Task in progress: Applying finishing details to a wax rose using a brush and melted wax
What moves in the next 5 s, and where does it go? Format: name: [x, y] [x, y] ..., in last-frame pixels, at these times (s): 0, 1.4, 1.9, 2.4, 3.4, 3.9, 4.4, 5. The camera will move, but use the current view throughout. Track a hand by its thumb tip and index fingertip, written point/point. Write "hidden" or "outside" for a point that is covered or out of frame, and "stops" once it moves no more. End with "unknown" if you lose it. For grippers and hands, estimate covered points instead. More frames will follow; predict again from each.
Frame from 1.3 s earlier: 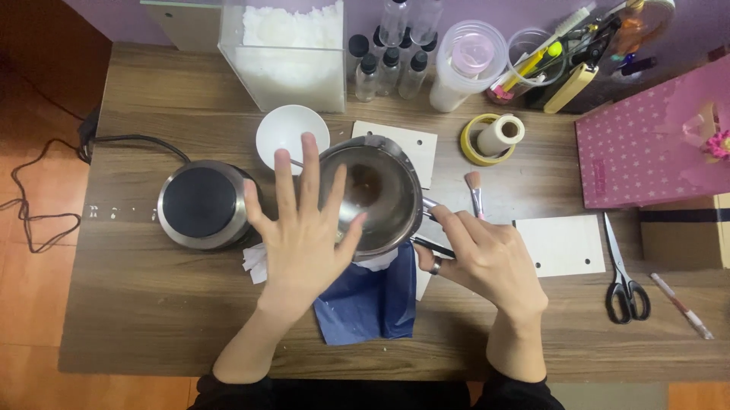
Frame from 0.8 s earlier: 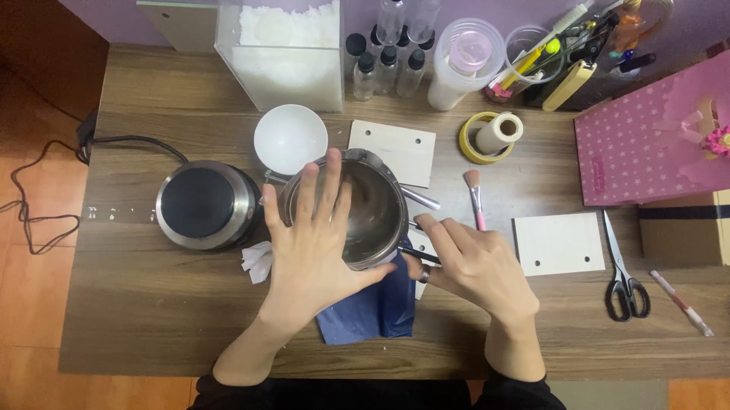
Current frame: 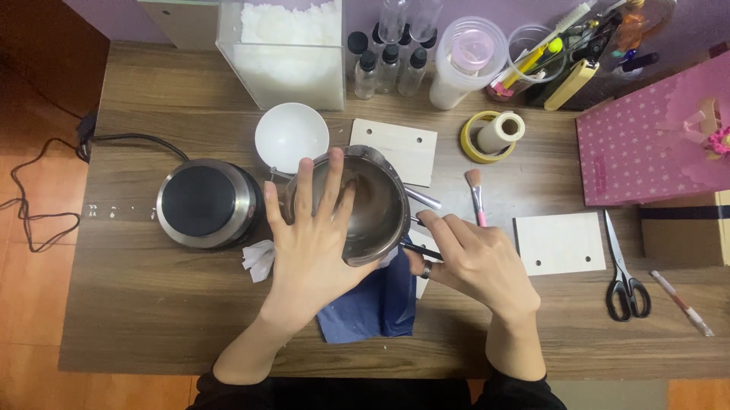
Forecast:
steel melting pot with black handle: [351, 205] [376, 168] [378, 168] [348, 203] [350, 198] [352, 194] [353, 194] [436, 127]
left hand: [395, 254]/[350, 185] [290, 202]/[299, 200] [291, 199]/[305, 201] [335, 193]/[327, 205] [341, 193]/[335, 205] [333, 184]/[340, 183] [333, 183]/[331, 183] [265, 275]/[266, 253]
right hand: [403, 251]/[427, 220] [423, 221]/[439, 192] [426, 221]/[441, 191] [403, 247]/[414, 215] [402, 243]/[414, 207] [401, 242]/[415, 206] [400, 243]/[415, 207] [474, 180]/[480, 159]

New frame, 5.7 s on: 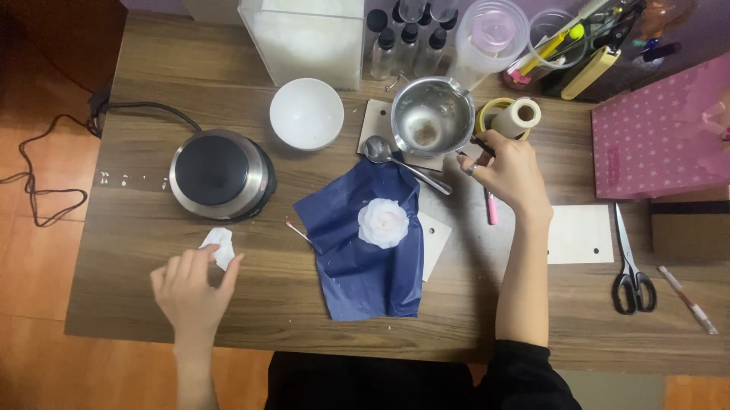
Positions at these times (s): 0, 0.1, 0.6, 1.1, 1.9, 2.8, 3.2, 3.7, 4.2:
pink-handled brush: [490, 203] [490, 203] [490, 203] [529, 217] [488, 223] [544, 222] [494, 258] [518, 249] [544, 316]
left hand: [239, 254]/[219, 250] [235, 247]/[237, 246] [330, 207]/[330, 222] [344, 210]/[354, 205] [340, 208]/[347, 204] [347, 222]/[354, 218] [350, 222]/[357, 218] [342, 216]/[351, 212] [347, 217]/[348, 214]
right hand: [464, 160]/[480, 152] [463, 161]/[478, 150] [526, 202]/[526, 206] [534, 223]/[545, 220] [515, 224]/[510, 232] [560, 215]/[555, 212] [506, 253]/[505, 258] [504, 246]/[509, 238] [513, 305]/[517, 308]

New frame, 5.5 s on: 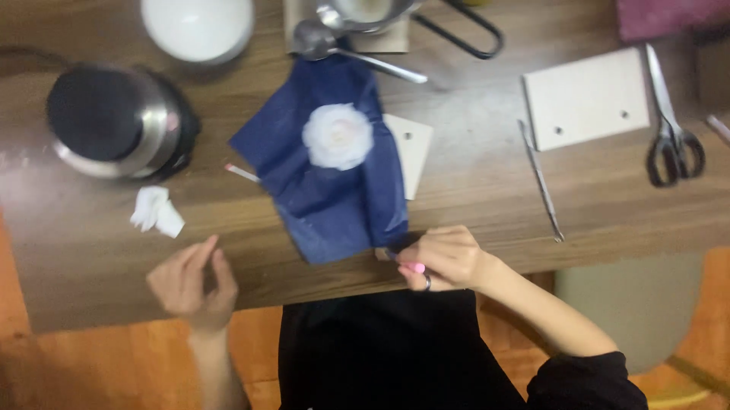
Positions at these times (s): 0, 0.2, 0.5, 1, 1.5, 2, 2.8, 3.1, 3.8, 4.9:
crumpled white tissue: [156, 212] [156, 212] [156, 212] [156, 212] [156, 212] [156, 212] [118, 236] [68, 261] [77, 283] [35, 291]
pink-handled brush: [401, 261] [359, 269] [284, 276] [260, 284] [234, 297] [184, 289] [161, 200] [142, 294] [124, 283] [98, 224]
left hand: [215, 246]/[214, 242] [199, 254]/[194, 242] [177, 262]/[173, 247] [130, 290]/[119, 272] [132, 287]/[122, 270] [123, 283]/[94, 267] [100, 227]/[91, 235] [42, 260]/[37, 269] [64, 286]/[61, 271] outside
right hand: [404, 260]/[404, 264] [355, 275]/[359, 274] [282, 280]/[285, 275] [253, 291]/[264, 287] [231, 303]/[238, 300] [180, 297]/[191, 294] [150, 204]/[166, 204] [135, 299]/[156, 296] [129, 286]/[133, 280] [89, 225]/[115, 228]

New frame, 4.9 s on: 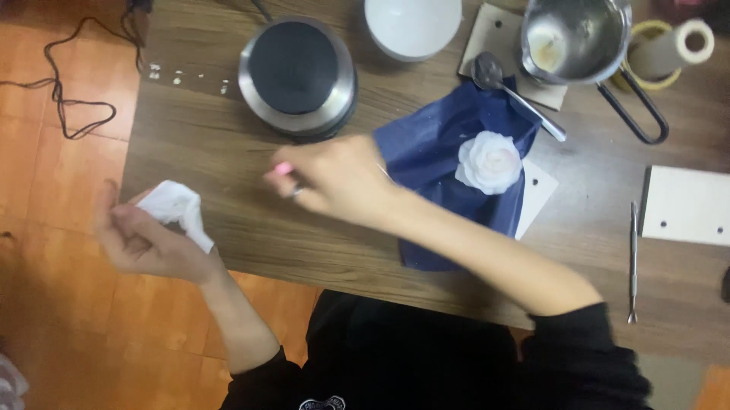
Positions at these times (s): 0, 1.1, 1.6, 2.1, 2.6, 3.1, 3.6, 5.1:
crumpled white tissue: [175, 210] [194, 229] stops
pink-handled brush: [281, 171] [227, 186] [200, 112] [312, 186] [367, 175] [402, 106] [406, 140] [383, 54]
round electric hot plate: [297, 76] [297, 76] [297, 76] [297, 76] [297, 76] [297, 76] [293, 82] [263, 68]
left hand: [114, 209]/[109, 188] [156, 209]/[148, 192] [309, 212]/[307, 205] [302, 213]/[306, 209] [288, 210]/[262, 185] [228, 171]/[237, 144] [206, 157]/[230, 137] [308, 150]/[326, 149]
right hand: [279, 169]/[286, 178] [229, 186]/[239, 185] [211, 128]/[212, 126] [326, 206]/[332, 203] [372, 180]/[384, 181] [405, 92]/[415, 93] [384, 95]/[369, 84] [363, 58]/[368, 54]

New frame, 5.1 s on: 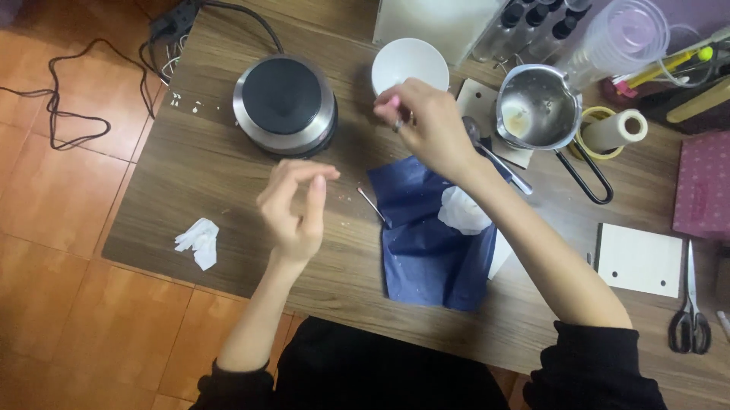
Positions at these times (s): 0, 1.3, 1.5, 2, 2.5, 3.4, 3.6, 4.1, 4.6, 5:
pink-handled brush: [391, 105] [420, 143] [400, 174] [397, 170] [415, 163] [577, 244] [559, 238] [534, 227] [568, 221] [566, 217]
pink-tipped cotton swab: [371, 204] [371, 204] [371, 204] [371, 204] [367, 211] [485, 225] [493, 222] [477, 215] [478, 217] [467, 201]
left hand: [323, 175]/[338, 176] [347, 181]/[357, 176] [349, 178]/[358, 175] [361, 190]/[371, 188] [349, 200]/[356, 196] [485, 230]/[494, 217] [483, 232]/[491, 209] [472, 211]/[468, 216] [467, 208]/[463, 225] [451, 191]/[451, 194]
right hand: [375, 107]/[378, 103] [421, 137]/[430, 144] [400, 179]/[408, 179] [401, 172]/[408, 176] [416, 165]/[419, 162] [519, 223]/[522, 228] [527, 218]/[525, 224] [502, 208]/[501, 215] [506, 215]/[503, 218] [504, 207]/[502, 212]

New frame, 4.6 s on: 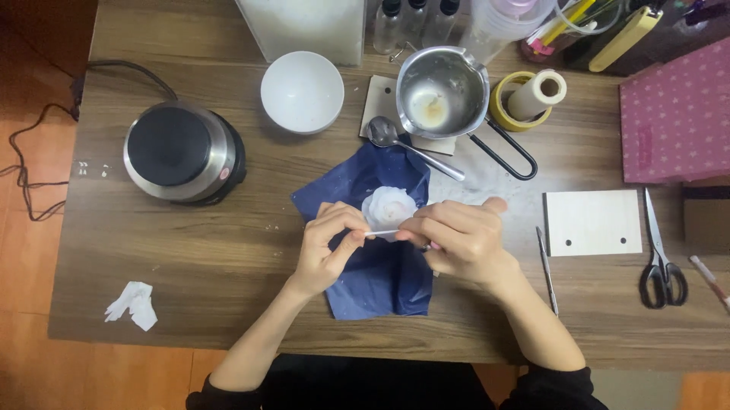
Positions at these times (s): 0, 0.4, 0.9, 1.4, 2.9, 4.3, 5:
pink-handled brush: [468, 220] [468, 215] [461, 233] [605, 97] [478, 233] [322, 272] [411, 228]
pink-tipped cotton swab: [382, 232] [375, 217] [382, 227] [571, 86] hidden hidden hidden
left hand: [365, 227]/[370, 242] [354, 209]/[357, 211] [373, 227]/[369, 216] [359, 222]/[361, 226] [255, 200]/[262, 191] [257, 212]/[273, 220] [283, 214]/[291, 224]
right hand: [405, 227]/[406, 229] [402, 218]/[402, 224] [394, 230]/[399, 235] [576, 77]/[574, 77] [488, 233]/[489, 239] [313, 288]/[331, 281] [408, 224]/[415, 227]

